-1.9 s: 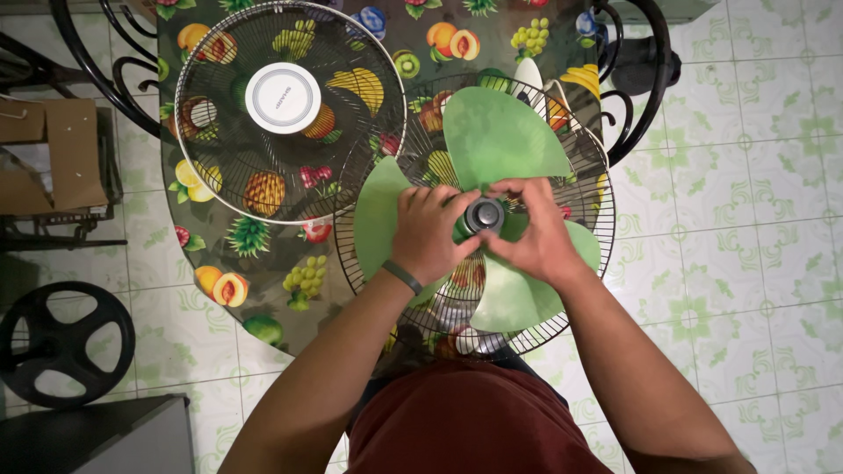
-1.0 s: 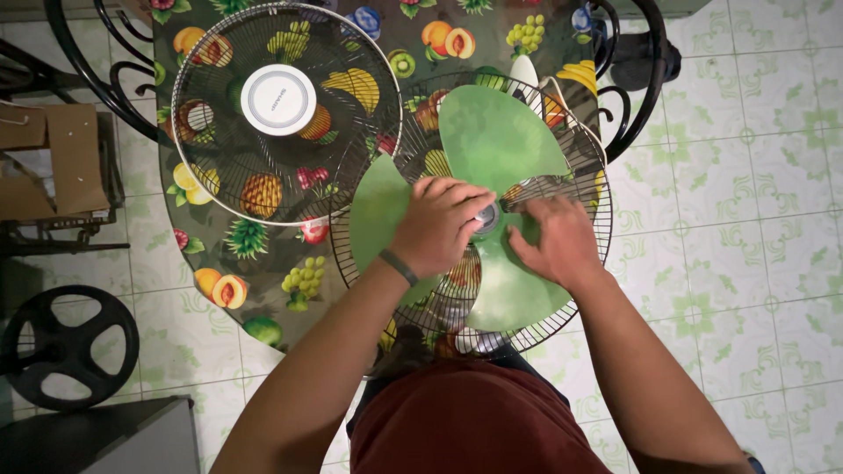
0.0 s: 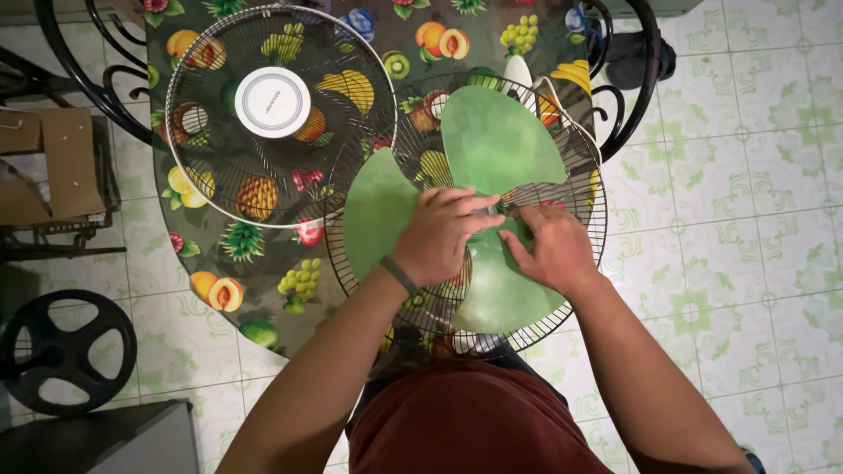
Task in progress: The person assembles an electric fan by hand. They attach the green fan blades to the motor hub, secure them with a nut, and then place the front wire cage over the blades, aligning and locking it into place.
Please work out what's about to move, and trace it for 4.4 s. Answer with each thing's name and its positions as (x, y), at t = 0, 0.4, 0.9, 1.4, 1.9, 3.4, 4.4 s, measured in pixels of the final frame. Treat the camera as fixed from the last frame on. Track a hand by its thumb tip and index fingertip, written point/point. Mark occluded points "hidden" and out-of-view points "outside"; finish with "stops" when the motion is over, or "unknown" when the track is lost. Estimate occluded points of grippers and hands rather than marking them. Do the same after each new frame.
left hand: (470, 229)/(503, 214) (490, 229)/(484, 197) (487, 233)/(484, 209) (472, 230)/(499, 209) (486, 235)/(472, 206) (490, 235)/(475, 193) (482, 235)/(475, 202)

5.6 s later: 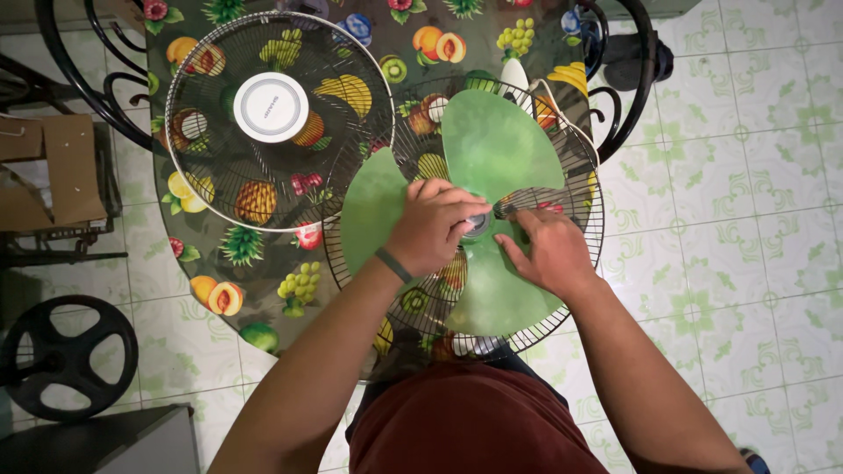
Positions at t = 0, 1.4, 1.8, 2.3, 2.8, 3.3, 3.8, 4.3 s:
left hand: (469, 226)/(488, 209) (489, 237)/(470, 206) (467, 228)/(494, 211) (493, 237)/(467, 202) (476, 232)/(487, 211) (474, 236)/(503, 205) (487, 235)/(474, 210) (460, 223)/(489, 215)

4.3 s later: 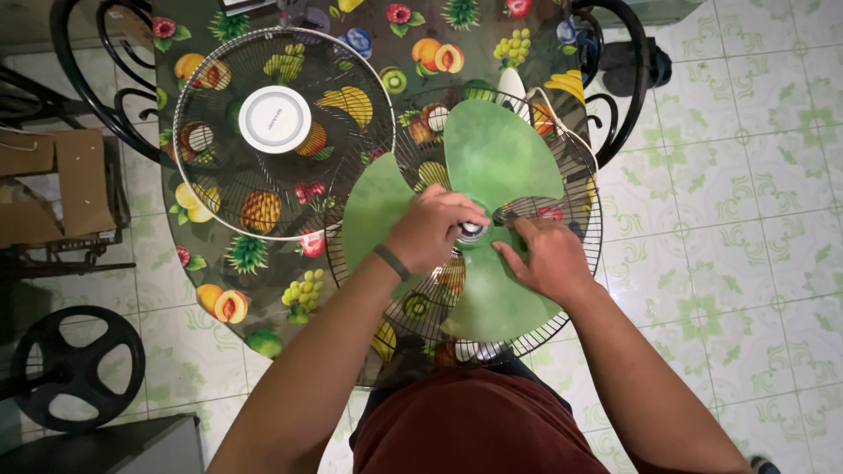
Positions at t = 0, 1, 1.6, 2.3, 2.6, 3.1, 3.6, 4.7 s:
left hand: (458, 229)/(487, 221) (474, 239)/(488, 222) (465, 236)/(488, 218) (488, 238)/(483, 211) (467, 240)/(481, 216) (476, 238)/(473, 217) (487, 234)/(469, 219) (493, 232)/(466, 216)

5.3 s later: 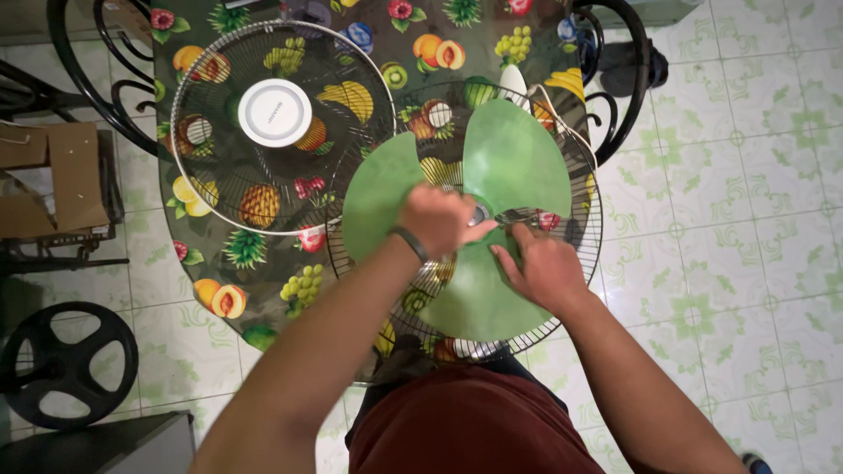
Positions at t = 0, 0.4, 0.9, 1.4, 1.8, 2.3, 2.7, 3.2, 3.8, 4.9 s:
left hand: (492, 224)/(458, 213) (477, 244)/(470, 199) (486, 223)/(461, 213) (487, 205)/(465, 214) (478, 234)/(461, 202) (481, 230)/(456, 217) (488, 214)/(463, 217) (488, 223)/(460, 206) (481, 232)/(460, 214) (487, 219)/(463, 219)
right hand: (494, 250)/(512, 233) (493, 249)/(514, 234) (488, 248)/(509, 238) (489, 256)/(505, 240) (479, 266)/(505, 237) (487, 263)/(505, 235) (481, 265)/(507, 242) (477, 266)/(502, 243) (482, 266)/(506, 243) (472, 262)/(500, 254)

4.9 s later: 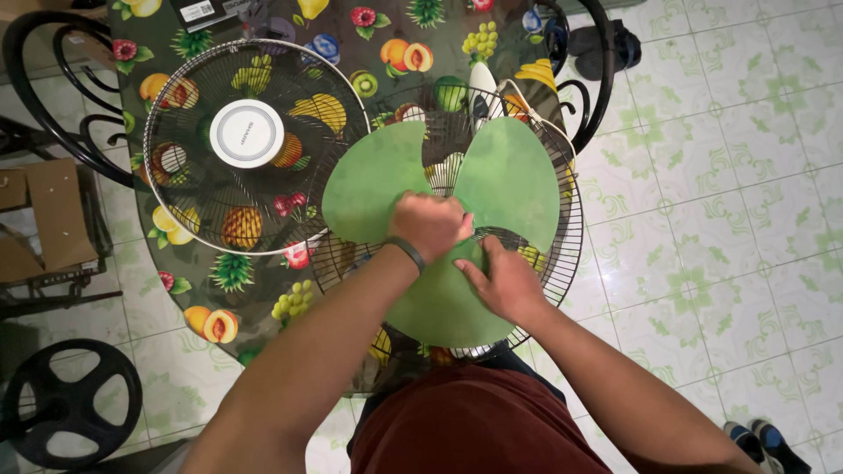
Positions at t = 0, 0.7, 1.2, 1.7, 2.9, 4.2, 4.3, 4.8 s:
green three-blade fan propeller: (454, 222) (451, 224) (454, 221) (454, 223) (450, 223) (436, 228) (435, 228) (431, 235)
left hand: (469, 219)/(446, 221) (466, 241)/(437, 211) (471, 228)/(446, 218) (470, 220)/(448, 220) (356, 239)/(332, 217) (261, 278)/(245, 263) (254, 280)/(241, 267) (251, 277)/(247, 269)
right hand: (459, 264)/(486, 253) (460, 267)/(482, 249) (472, 258)/(490, 246) (472, 259)/(494, 249) (447, 233)/(454, 213) (388, 251)/(402, 214) (381, 256)/(393, 219) (382, 272)/(388, 236)

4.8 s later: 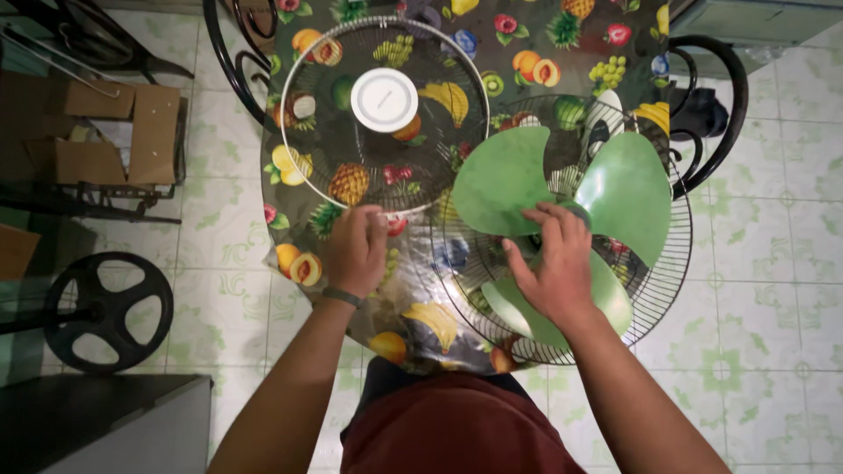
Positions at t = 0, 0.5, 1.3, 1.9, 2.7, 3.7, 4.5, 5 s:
front wire cage with white center cap: (385, 101) (385, 101) (385, 101) (385, 101) (385, 101) (393, 127) (376, 169) (378, 171)
left hand: (382, 217)/(376, 211) (386, 218)/(381, 216) (389, 218)/(383, 212) (370, 200)/(363, 191) (326, 178)/(319, 164) (331, 181)/(300, 162) (300, 198)/(281, 201) (303, 192)/(279, 187)
right hand: (509, 243)/(529, 211) (516, 237)/(531, 205) (527, 242)/(540, 212) (474, 246)/(489, 219) (374, 251)/(389, 226) (421, 236)/(425, 234) (410, 278)/(410, 280) (444, 254)/(467, 260)

